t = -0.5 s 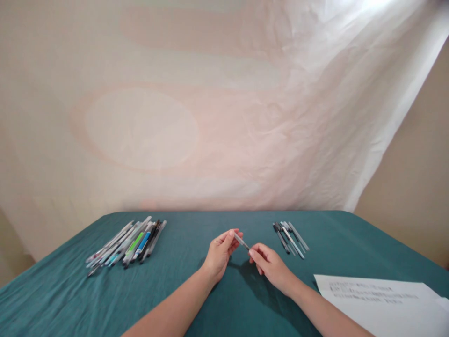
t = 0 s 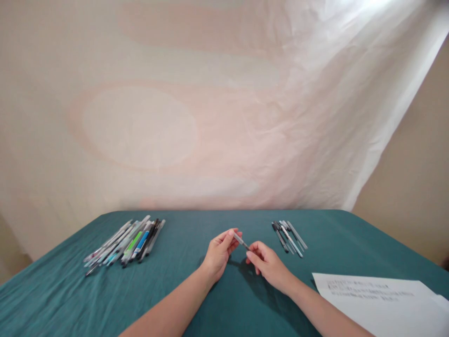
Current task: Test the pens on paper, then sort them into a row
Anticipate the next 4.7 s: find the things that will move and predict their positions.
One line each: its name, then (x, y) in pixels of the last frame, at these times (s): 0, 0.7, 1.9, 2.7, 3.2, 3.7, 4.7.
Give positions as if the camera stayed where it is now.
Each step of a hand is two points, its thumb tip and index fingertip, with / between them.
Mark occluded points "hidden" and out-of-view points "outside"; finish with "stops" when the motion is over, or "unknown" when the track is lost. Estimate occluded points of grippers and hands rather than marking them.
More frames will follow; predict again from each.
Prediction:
clear grey pen: (244, 244) (244, 245) (241, 242) (235, 237) (241, 241) (234, 237) (237, 241)
left hand: (232, 232)/(238, 231) (233, 233)/(237, 231) (236, 236)/(238, 233) (225, 228)/(226, 225) (239, 240)/(238, 238) (232, 233)/(233, 233) (238, 236)/(240, 238)
right hand: (249, 252)/(249, 256) (250, 250)/(248, 258) (248, 255)/(250, 259) (250, 254)/(244, 246) (251, 252)/(246, 245) (249, 257)/(245, 249) (273, 233)/(274, 231)

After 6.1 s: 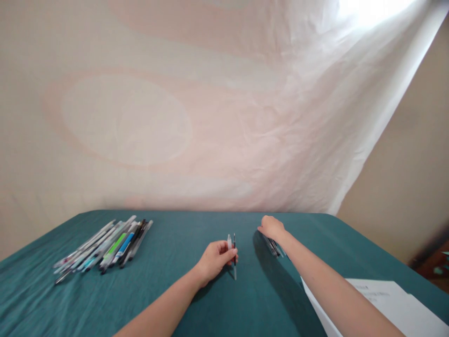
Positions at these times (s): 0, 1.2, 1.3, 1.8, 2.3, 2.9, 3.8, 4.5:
clear grey pen: (234, 256) (235, 255) (236, 256) (261, 238) stops
left hand: (238, 250)/(238, 253) (238, 250)/(242, 259) (239, 252)/(242, 260) (239, 257)/(242, 250) stops
right hand: (261, 228)/(263, 228) (232, 247)/(232, 248) (231, 247)/(234, 249) (253, 230)/(259, 235) (257, 229)/(263, 232) (261, 225)/(263, 229) (251, 251)/(260, 235) (251, 250)/(258, 237)

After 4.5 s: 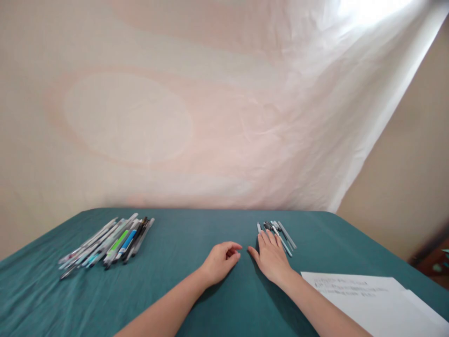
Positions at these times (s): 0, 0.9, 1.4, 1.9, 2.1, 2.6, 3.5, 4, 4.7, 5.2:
black pen: (138, 239) (138, 239) (140, 232) (141, 226) (144, 227) (175, 227) (248, 258) (246, 260) (245, 268) (243, 272)
black pen cap: hidden hidden hidden hidden hidden (186, 208) (254, 234) (251, 240) (258, 233) (255, 221)
left hand: (241, 255)/(244, 250) (239, 255)/(242, 250) (159, 227)/(160, 228) (141, 230)/(139, 231) (143, 233)/(142, 234) (183, 219)/(179, 225) (252, 244)/(252, 249) (252, 244)/(250, 257) (252, 246)/(255, 255) (250, 250)/(253, 252)
right hand: (251, 246)/(258, 234) (247, 251)/(249, 239) (240, 264)/(239, 249) (239, 264)/(238, 249) (240, 264)/(238, 249) (241, 261)/(239, 247) (259, 230)/(249, 232) (253, 238)/(247, 243) (260, 229)/(254, 232) (255, 219)/(255, 219)

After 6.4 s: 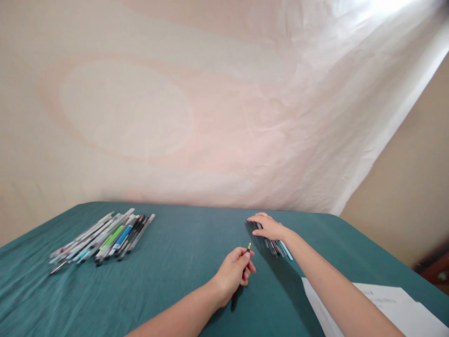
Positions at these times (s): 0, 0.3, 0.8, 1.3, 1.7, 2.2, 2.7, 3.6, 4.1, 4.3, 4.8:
black pen: (241, 275) (241, 275) (241, 276) (240, 274) (241, 258) (237, 246) stops
left hand: (252, 253)/(253, 256) (252, 253)/(254, 256) (252, 253)/(254, 256) (247, 249)/(251, 253) (240, 238)/(244, 236) (231, 233)/(233, 228) stops
right hand: (255, 233)/(248, 220) (257, 232)/(250, 222) (260, 236)/(255, 221) (252, 232)/(247, 231) (249, 236)/(240, 246) (242, 246)/(239, 260) (240, 249)/(236, 257) (242, 245)/(237, 256) (245, 243)/(239, 255) (240, 248)/(241, 252) (241, 247)/(241, 253)

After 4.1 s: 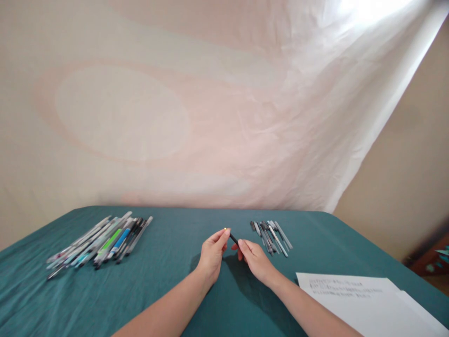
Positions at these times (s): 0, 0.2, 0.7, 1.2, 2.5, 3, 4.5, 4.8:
black pen: (236, 243) (237, 243) (236, 243) (238, 242) (250, 235) (252, 229) hidden hidden
gold-tipped ink refill: hidden hidden hidden (230, 231) (219, 237) (234, 254) (236, 239) (239, 242)
left hand: (230, 233)/(231, 231) (230, 233)/(231, 231) (228, 232)/(229, 230) (229, 233)/(229, 234) (210, 221)/(209, 226) (227, 233)/(227, 239) (237, 239)/(240, 242) (240, 243)/(244, 250)
right hand: (241, 241)/(236, 253) (237, 246)/(238, 250) (238, 246)/(238, 251) (240, 244)/(238, 251) (251, 238)/(252, 236) (253, 233)/(255, 231) (240, 234)/(237, 239) (241, 240)/(238, 241)

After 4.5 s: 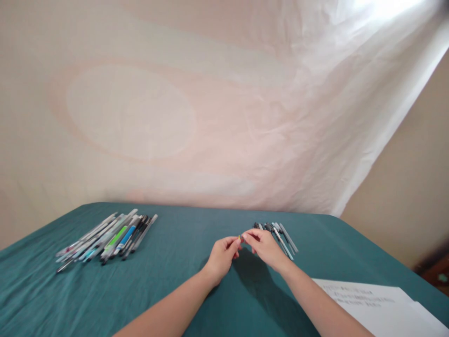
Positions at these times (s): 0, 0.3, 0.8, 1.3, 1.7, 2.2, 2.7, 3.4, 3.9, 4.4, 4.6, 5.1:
gold-tipped ink refill: (241, 240) (244, 243) (264, 235) (265, 235) hidden hidden hidden hidden hidden hidden hidden hidden
grey capped pen: (145, 233) (145, 233) (145, 233) (145, 233) (145, 233) (151, 223) (152, 232) (244, 259) (239, 273) stops
left hand: (242, 240)/(245, 243) (245, 244)/(249, 251) (244, 243)/(249, 253) (243, 242)/(249, 254) (232, 236)/(244, 252) (154, 232)/(155, 230) (152, 235)/(146, 237) (249, 253)/(249, 260) (248, 251)/(251, 262) stops
right hand: (246, 235)/(242, 240) (246, 241)/(243, 242) (262, 229)/(263, 232) (263, 228)/(263, 233) (244, 256)/(242, 262) (239, 269)/(234, 269) (241, 268)/(234, 269) (257, 243)/(251, 250) (252, 245)/(247, 253) (250, 248)/(245, 257) stops

